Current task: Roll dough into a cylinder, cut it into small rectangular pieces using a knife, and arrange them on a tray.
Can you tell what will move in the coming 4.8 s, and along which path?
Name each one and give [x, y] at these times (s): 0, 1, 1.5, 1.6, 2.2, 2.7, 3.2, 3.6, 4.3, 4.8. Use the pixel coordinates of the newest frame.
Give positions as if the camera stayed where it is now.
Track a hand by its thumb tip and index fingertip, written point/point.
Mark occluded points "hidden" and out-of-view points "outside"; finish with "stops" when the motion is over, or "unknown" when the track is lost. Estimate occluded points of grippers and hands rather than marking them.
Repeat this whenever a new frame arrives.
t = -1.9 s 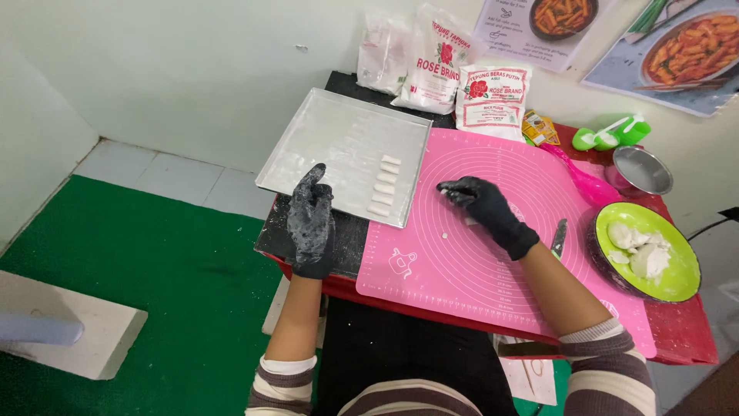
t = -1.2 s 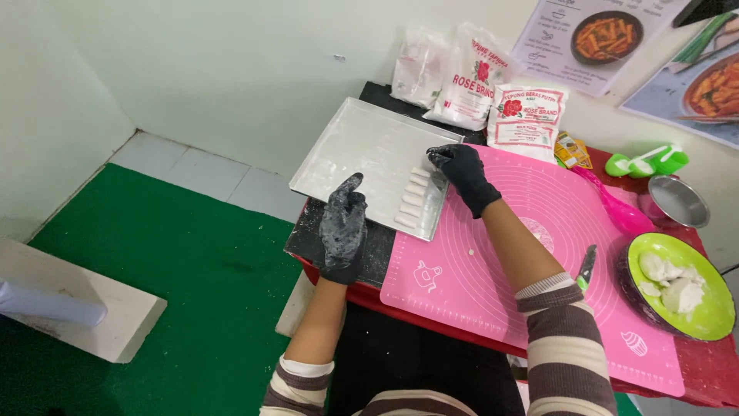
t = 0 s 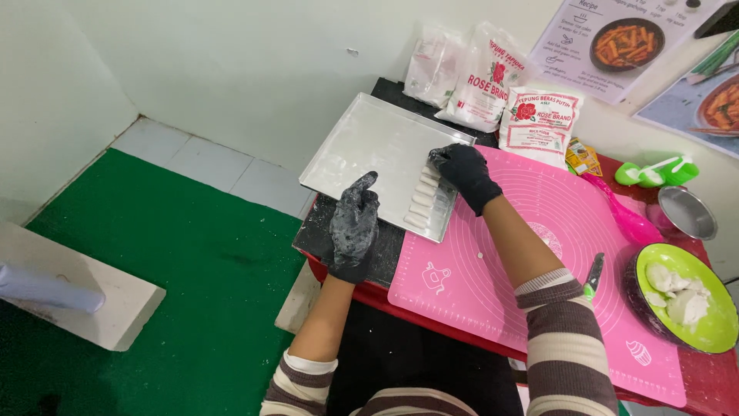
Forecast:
right hand: [433, 158]/[437, 157] [468, 149]/[469, 141] [511, 241]/[509, 220] [510, 246]/[508, 226] [521, 245]/[519, 232] [524, 242]/[522, 231] [500, 281]/[504, 245] [494, 234]/[491, 205] [501, 266]/[501, 232] [498, 289]/[506, 250]

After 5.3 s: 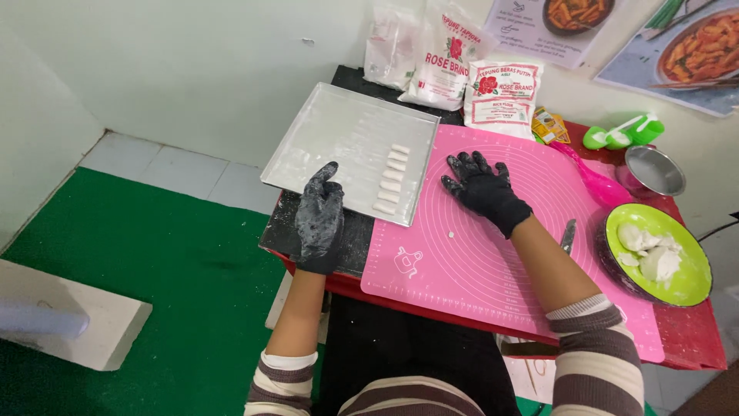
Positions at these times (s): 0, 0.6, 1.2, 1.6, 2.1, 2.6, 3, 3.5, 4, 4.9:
thin white dough roll: hidden [493, 236] [489, 235] [493, 236] [493, 236] [507, 237] [511, 238] [527, 240] stops
green-handled knife: [566, 245] [566, 245] [566, 245] [566, 245] [566, 245] [566, 245] [566, 245] [569, 258] [576, 265] [503, 254]
right hand: [447, 183]/[450, 161] [501, 301]/[492, 260] [494, 239]/[494, 216] [555, 248]/[578, 236] [510, 249]/[516, 226] [534, 209]/[512, 207] [522, 220]/[520, 209] [543, 263]/[570, 253] [562, 269]/[574, 266] [486, 286]/[500, 269]

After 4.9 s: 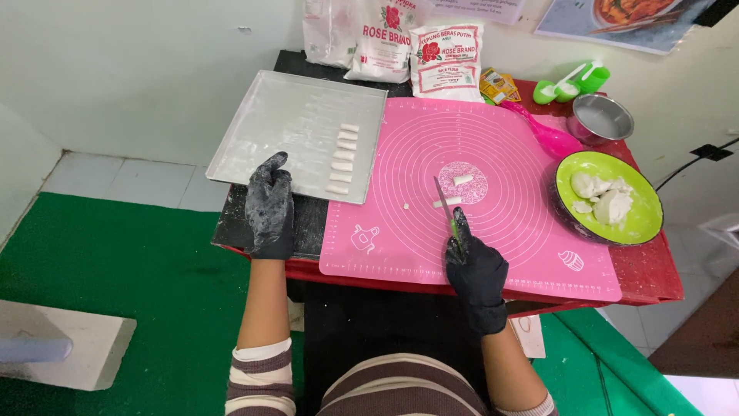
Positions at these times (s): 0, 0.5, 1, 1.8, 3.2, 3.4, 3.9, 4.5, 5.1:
thin white dough roll: [449, 201] [449, 201] [449, 201] [449, 201] [449, 201] [441, 182] [437, 180] [436, 167] [353, 108]
green-handled knife: [451, 220] [451, 223] [443, 225] [439, 226] [501, 204] stops
right hand: [444, 254]/[457, 235] [445, 253]/[454, 231] [439, 266]/[450, 238] [432, 238]/[445, 238] [459, 174]/[453, 154] [446, 188]/[443, 168] [443, 182]/[443, 174] [440, 170]/[445, 162] [359, 114]/[359, 107]

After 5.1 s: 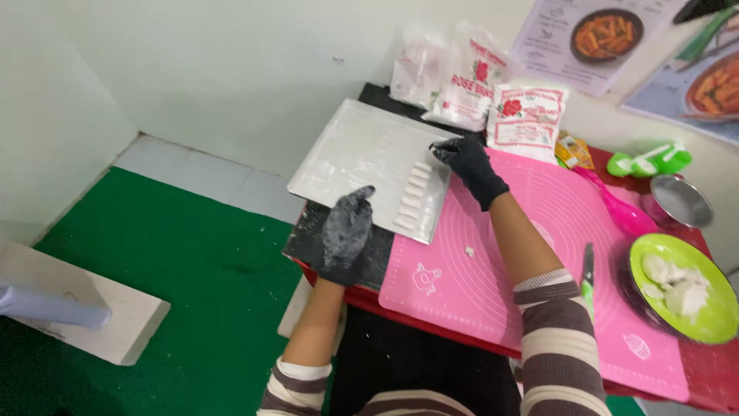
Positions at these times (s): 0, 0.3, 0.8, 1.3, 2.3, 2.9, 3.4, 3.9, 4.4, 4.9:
right hand: [431, 152]/[432, 145] [425, 153]/[426, 147] [423, 152]/[423, 146] [423, 145]/[431, 150] [490, 142]/[493, 139] [546, 244]/[541, 228] [534, 232]/[540, 212] [539, 210]/[536, 198] [523, 225]/[519, 211] [522, 227]/[520, 215]

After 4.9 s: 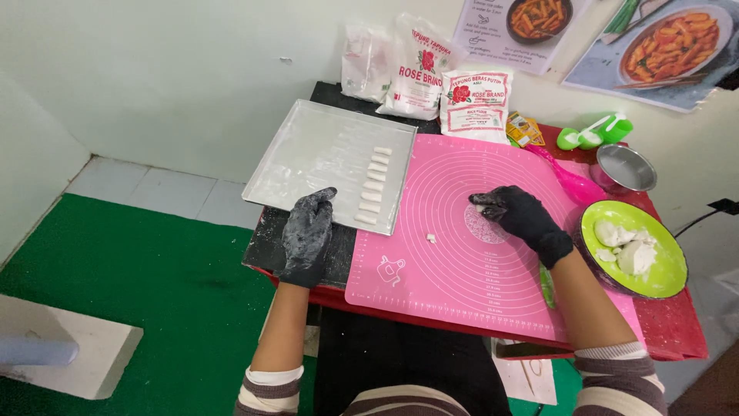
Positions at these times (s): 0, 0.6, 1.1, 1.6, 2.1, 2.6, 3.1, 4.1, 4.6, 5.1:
short white dough piece: [482, 207] [481, 206] [486, 196] [401, 132] [387, 142] stops
left hand: [328, 205]/[334, 191] [328, 205]/[334, 192] [328, 204]/[334, 190] [327, 206]/[334, 192] [328, 206]/[334, 191] [327, 205]/[334, 189] [328, 205]/[334, 191] [328, 203]/[334, 191] [318, 203]/[320, 191] [313, 203]/[314, 190]
right hand: [480, 211]/[477, 200] [482, 204]/[480, 198] [482, 199]/[487, 190] [396, 137]/[399, 130] [386, 137]/[388, 132] [382, 138]/[386, 135] [390, 143]/[379, 136] [431, 246]/[424, 234] [643, 222]/[641, 208] [654, 257]/[650, 246]

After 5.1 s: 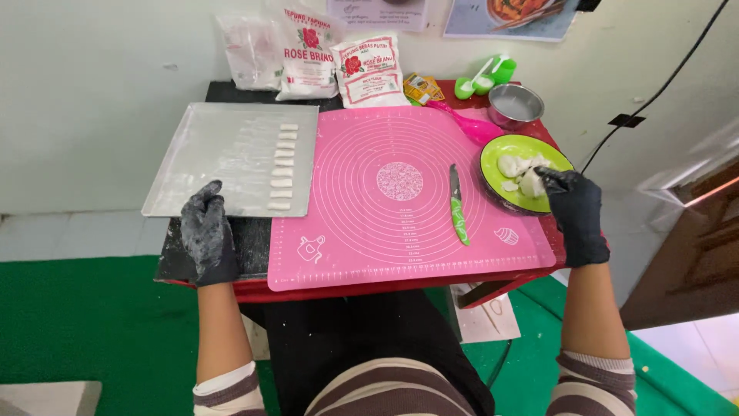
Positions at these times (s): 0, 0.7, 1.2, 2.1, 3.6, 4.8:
round white dough lump: [509, 165] [509, 165] [503, 164] [521, 141] hidden [358, 147]
left hand: [216, 199]/[215, 186] [215, 193]/[212, 183] [216, 194]/[216, 182] [215, 195]/[215, 184] [360, 136]/[359, 114] [352, 131]/[362, 134]
right hand: [545, 176]/[541, 167] [546, 162]/[552, 150] [497, 170]/[503, 152] [516, 140]/[517, 139] [376, 119]/[374, 122] [404, 114]/[379, 117]

